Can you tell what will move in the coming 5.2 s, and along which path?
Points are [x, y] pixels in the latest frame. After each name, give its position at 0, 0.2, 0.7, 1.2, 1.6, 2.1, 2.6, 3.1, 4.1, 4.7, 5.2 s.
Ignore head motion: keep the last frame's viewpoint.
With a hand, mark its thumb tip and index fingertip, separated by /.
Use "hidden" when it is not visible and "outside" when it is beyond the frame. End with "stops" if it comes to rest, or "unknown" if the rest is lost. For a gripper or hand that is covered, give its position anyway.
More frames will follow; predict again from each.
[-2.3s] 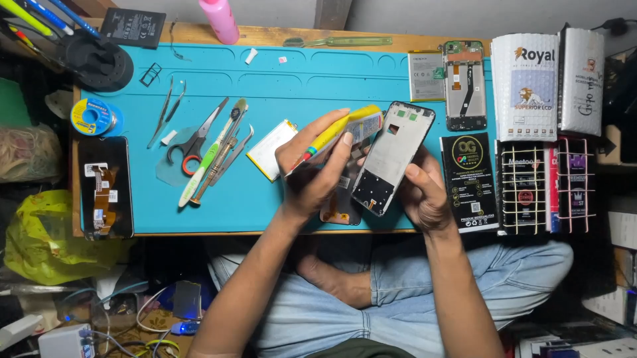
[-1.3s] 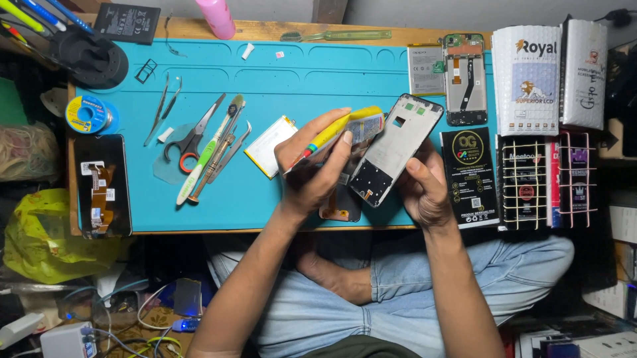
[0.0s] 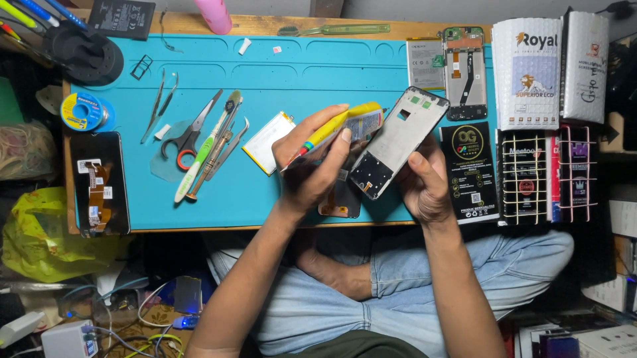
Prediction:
gray and black phone frame: [399, 142] [399, 144] [400, 142] [403, 140] [406, 138] [409, 136] [413, 135] [418, 133] [425, 131] stops
left hand: [344, 130]/[342, 107] [346, 130]/[343, 107] [346, 130]/[345, 109] [347, 132]/[346, 111] [347, 132]/[346, 111] [347, 135]/[349, 114] [348, 136]/[350, 115] [348, 137]/[350, 117] stops
right hand: [414, 152]/[411, 119] [412, 154]/[407, 119] [414, 152]/[410, 115] [416, 151]/[414, 112] [417, 150]/[415, 110] [420, 151]/[423, 112] [424, 149]/[427, 111] [426, 148]/[431, 107] [437, 146]/[437, 108] stops

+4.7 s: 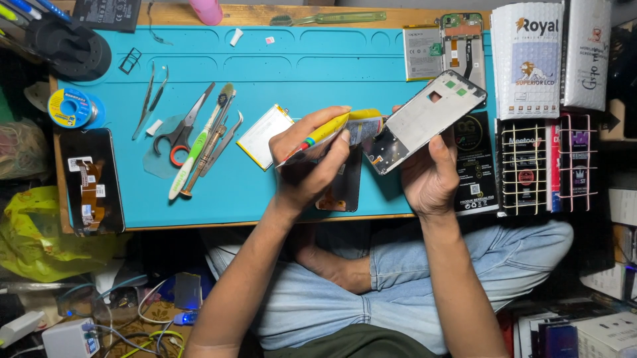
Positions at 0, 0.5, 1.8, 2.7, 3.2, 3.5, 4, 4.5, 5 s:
gray and black phone frame: [424, 121] [427, 121] [438, 118] [447, 117] [451, 118] [453, 119] [461, 126] [451, 140] [452, 141]
right hand: [437, 136]/[435, 97] [439, 136]/[436, 98] [448, 135]/[447, 97] [461, 134]/[454, 97] [466, 135]/[460, 97] [467, 139]/[467, 97] [457, 153]/[488, 117] [429, 173]/[467, 114] [429, 174]/[464, 117]

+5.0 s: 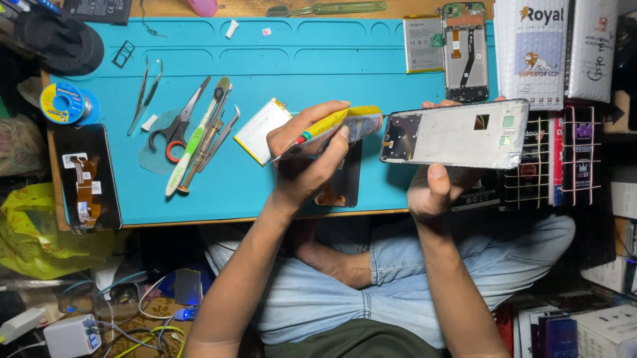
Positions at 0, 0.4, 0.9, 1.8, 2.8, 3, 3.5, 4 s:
gray and black phone frame: [454, 134] [451, 135] [454, 134] [456, 133] [462, 119] [403, 160] [357, 208] [357, 208]
silver and yellow glue tube: [331, 129] [331, 129] [331, 131] [331, 133] [276, 108] [239, 126] [225, 149] [278, 117]
left hand: [341, 126]/[344, 105] [342, 128]/[344, 107] [342, 128]/[346, 109] [342, 130]/[346, 113] [293, 106]/[281, 80] [233, 131]/[250, 116] [205, 167]/[221, 136] [280, 156]/[253, 107]
right hand: [430, 169]/[467, 109] [426, 172]/[462, 111] [426, 170]/[465, 110] [431, 168]/[470, 109] [488, 135]/[479, 106] [454, 135]/[421, 124] [424, 150]/[438, 119] [360, 126]/[282, 147]

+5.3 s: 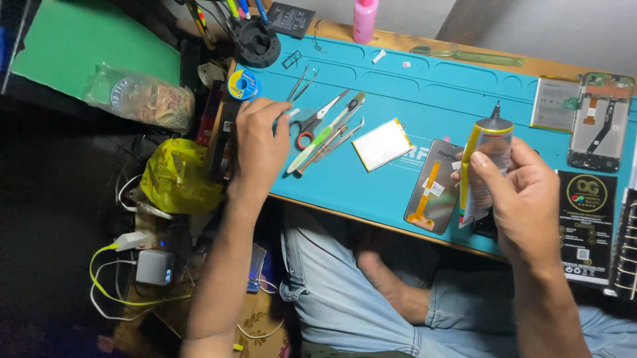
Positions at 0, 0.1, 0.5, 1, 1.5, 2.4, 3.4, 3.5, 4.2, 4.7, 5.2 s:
gray and black phone frame: [485, 211] [485, 211] [485, 211] [485, 211] [485, 211] [485, 211] [485, 211] [485, 211] [485, 211] [581, 194] [614, 240]
silver and yellow glue tube: [485, 167] [481, 168] [468, 182] [460, 184] [458, 184] [478, 191] [429, 127] [347, 78] [320, 85] stops
small white glue cap: [293, 112] [292, 113] [316, 98] [418, 136] [416, 138] [432, 170] [354, 134] [292, 114] [285, 120] stops
left hand: [286, 115]/[291, 103] [285, 115]/[292, 106] [314, 105]/[323, 94] [420, 137]/[426, 131] [417, 139]/[425, 134] [439, 187]/[443, 142] [352, 138]/[360, 148] [295, 116]/[304, 122] [288, 120]/[280, 108] [373, 165]/[373, 156] [533, 209]/[484, 138]
right hand: [475, 156]/[473, 147] [470, 158]/[473, 138] [450, 172]/[453, 149] [431, 182]/[435, 158] [435, 186]/[436, 161] [441, 197]/[456, 165] outside/[599, 124] outside [502, 197]/[528, 135] [545, 192]/[577, 166] [540, 245]/[557, 207]

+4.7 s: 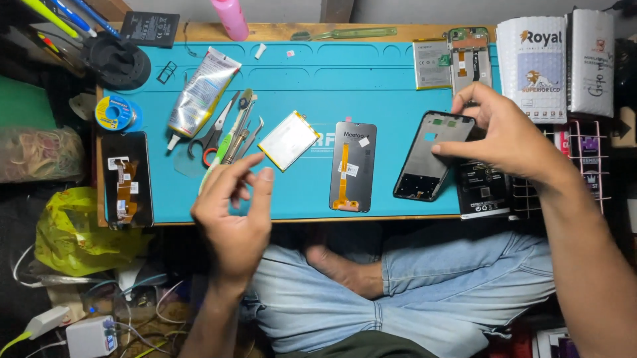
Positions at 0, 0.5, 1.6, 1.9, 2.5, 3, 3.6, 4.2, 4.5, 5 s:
gray and black phone frame: [434, 156] [436, 184] [441, 146] [444, 112] [438, 113] [481, 124] [488, 156] [478, 169] [443, 161] [414, 155]
Meetoo phone screen with orange ribbon cable: [352, 166] [352, 166] [352, 166] [352, 166] [352, 166] [356, 166] [349, 159] [356, 156] [338, 141] [320, 143]
left hand: [265, 169]/[264, 159] [415, 174]/[364, 115] [327, 146]/[304, 117] [309, 156]/[286, 134] [308, 146]/[300, 134] [381, 189]/[342, 146] [359, 197]/[327, 159] [342, 155]/[348, 163] [306, 149]/[334, 121] [292, 159]/[312, 122]
right hand: [438, 149]/[457, 119] [441, 200]/[450, 161] [462, 142]/[407, 131] [459, 119]/[408, 105] [453, 121]/[405, 106] [490, 139]/[429, 115] [497, 158]/[457, 131] [490, 161]/[446, 138] [464, 155]/[422, 138] [445, 152]/[397, 132]

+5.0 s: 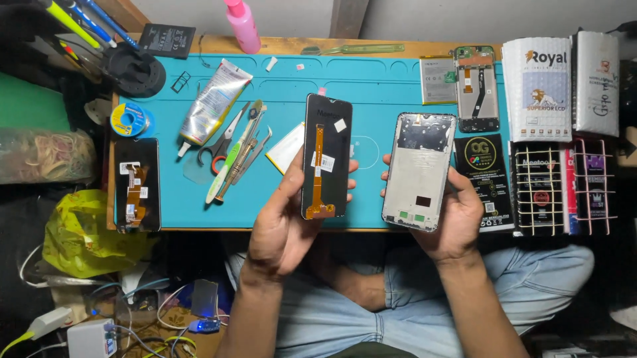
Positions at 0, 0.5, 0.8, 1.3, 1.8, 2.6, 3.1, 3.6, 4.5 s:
gray and black phone frame: [419, 172] [420, 170] [434, 173] [431, 169] [442, 164] [461, 165] [442, 169] [433, 175] [408, 133]
Meetoo phone screen with orange ribbon cable: [326, 156] [369, 172] [342, 181] [370, 183] [380, 200] [319, 203] [343, 189] [367, 200] [391, 127]
left hand: [300, 172]/[320, 136] [374, 219]/[348, 158] [348, 217]/[335, 161] [381, 226]/[346, 167] [386, 244]/[357, 183] [323, 260]/[302, 184] [347, 242]/[290, 165] [373, 249]/[321, 174] [394, 165]/[359, 107]
right hand: [449, 169]/[402, 148] [449, 176]/[419, 153] [463, 171]/[414, 149] [451, 183]/[433, 141] [456, 183]/[449, 136] [484, 178]/[455, 138] [458, 188]/[448, 141] [448, 201]/[429, 151] [415, 140]/[411, 101]

